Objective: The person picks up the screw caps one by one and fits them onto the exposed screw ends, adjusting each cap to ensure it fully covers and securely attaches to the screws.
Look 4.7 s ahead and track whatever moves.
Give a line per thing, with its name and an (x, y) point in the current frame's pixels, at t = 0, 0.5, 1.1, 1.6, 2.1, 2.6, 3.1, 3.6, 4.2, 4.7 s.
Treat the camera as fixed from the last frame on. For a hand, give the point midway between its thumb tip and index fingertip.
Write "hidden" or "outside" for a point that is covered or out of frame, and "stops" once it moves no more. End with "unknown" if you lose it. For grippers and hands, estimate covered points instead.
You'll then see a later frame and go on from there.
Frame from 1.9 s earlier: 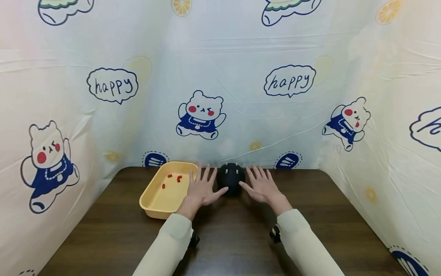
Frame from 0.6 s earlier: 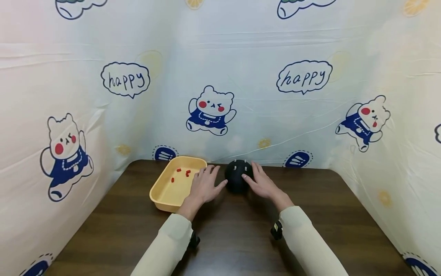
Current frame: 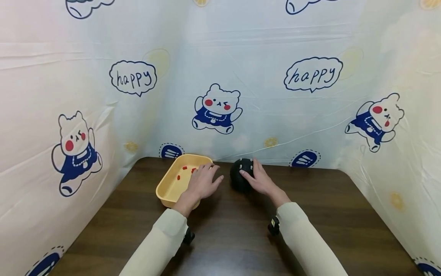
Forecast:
left hand: (215, 172) (205, 163) (196, 159) (193, 156) (190, 158) (187, 162) (187, 169) (187, 171) (188, 172) (191, 173)

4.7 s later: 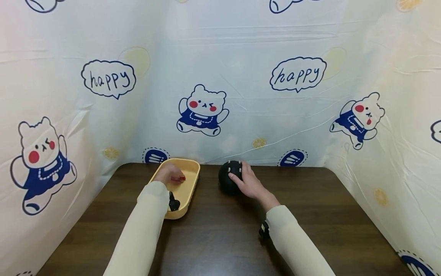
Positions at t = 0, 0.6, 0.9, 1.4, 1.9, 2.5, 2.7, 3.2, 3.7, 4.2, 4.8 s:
small red screw cap: (184, 179) (190, 175) (191, 173) (193, 171) (198, 168) (207, 164) (210, 164) (215, 163) (221, 161) (230, 159) (235, 158)
left hand: (177, 178) (183, 174) (184, 172) (186, 169) (190, 166) (199, 162) (202, 162) (208, 162) (214, 159) (224, 158) (229, 157)

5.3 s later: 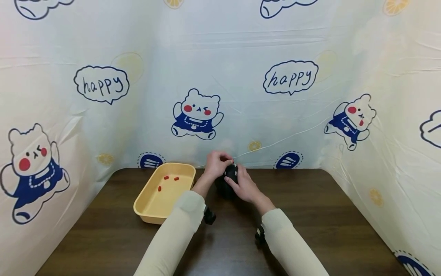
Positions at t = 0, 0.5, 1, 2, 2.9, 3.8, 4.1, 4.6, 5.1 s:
left hand: (227, 160) (228, 161) (229, 162) (230, 164) (222, 164) (206, 166) (198, 167) (183, 164) (173, 166)

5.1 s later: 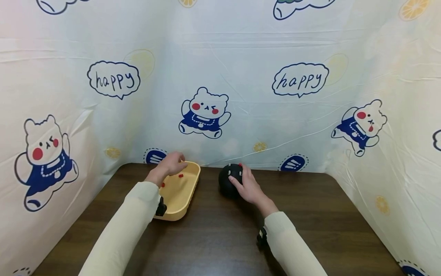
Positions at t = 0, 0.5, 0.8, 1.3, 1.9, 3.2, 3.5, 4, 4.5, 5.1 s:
small red screw cap: (181, 176) (181, 176) (181, 176) (181, 176) (184, 179) (185, 181) (185, 181) (188, 180) stops
left hand: (179, 163) (173, 166) (173, 170) (174, 175) (177, 174) (180, 181) (179, 182) (180, 182) (181, 181) (185, 182)

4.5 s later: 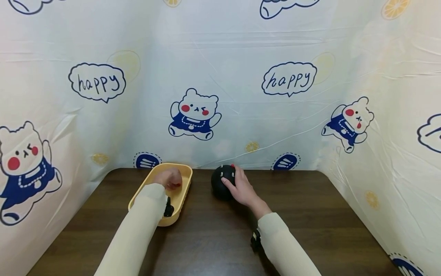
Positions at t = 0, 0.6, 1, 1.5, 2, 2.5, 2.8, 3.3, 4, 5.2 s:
small red screw cap: (180, 185) (181, 187) (183, 186) (186, 181) (189, 177) (194, 173) (197, 170) (208, 167) (217, 167) (226, 166)
left hand: (172, 185) (176, 186) (178, 185) (179, 181) (181, 176) (187, 172) (191, 169) (201, 165) (211, 166) (220, 166)

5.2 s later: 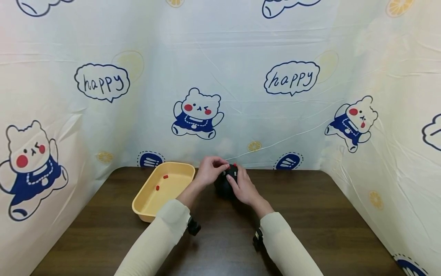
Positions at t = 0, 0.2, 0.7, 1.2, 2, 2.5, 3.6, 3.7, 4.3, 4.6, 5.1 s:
small red screw cap: (228, 166) (231, 167) (233, 169) (234, 170) stops
left hand: (222, 165) (225, 166) (227, 168) (229, 169) (229, 172) (230, 173) (218, 170) (216, 169) (198, 167) (188, 165) (177, 164)

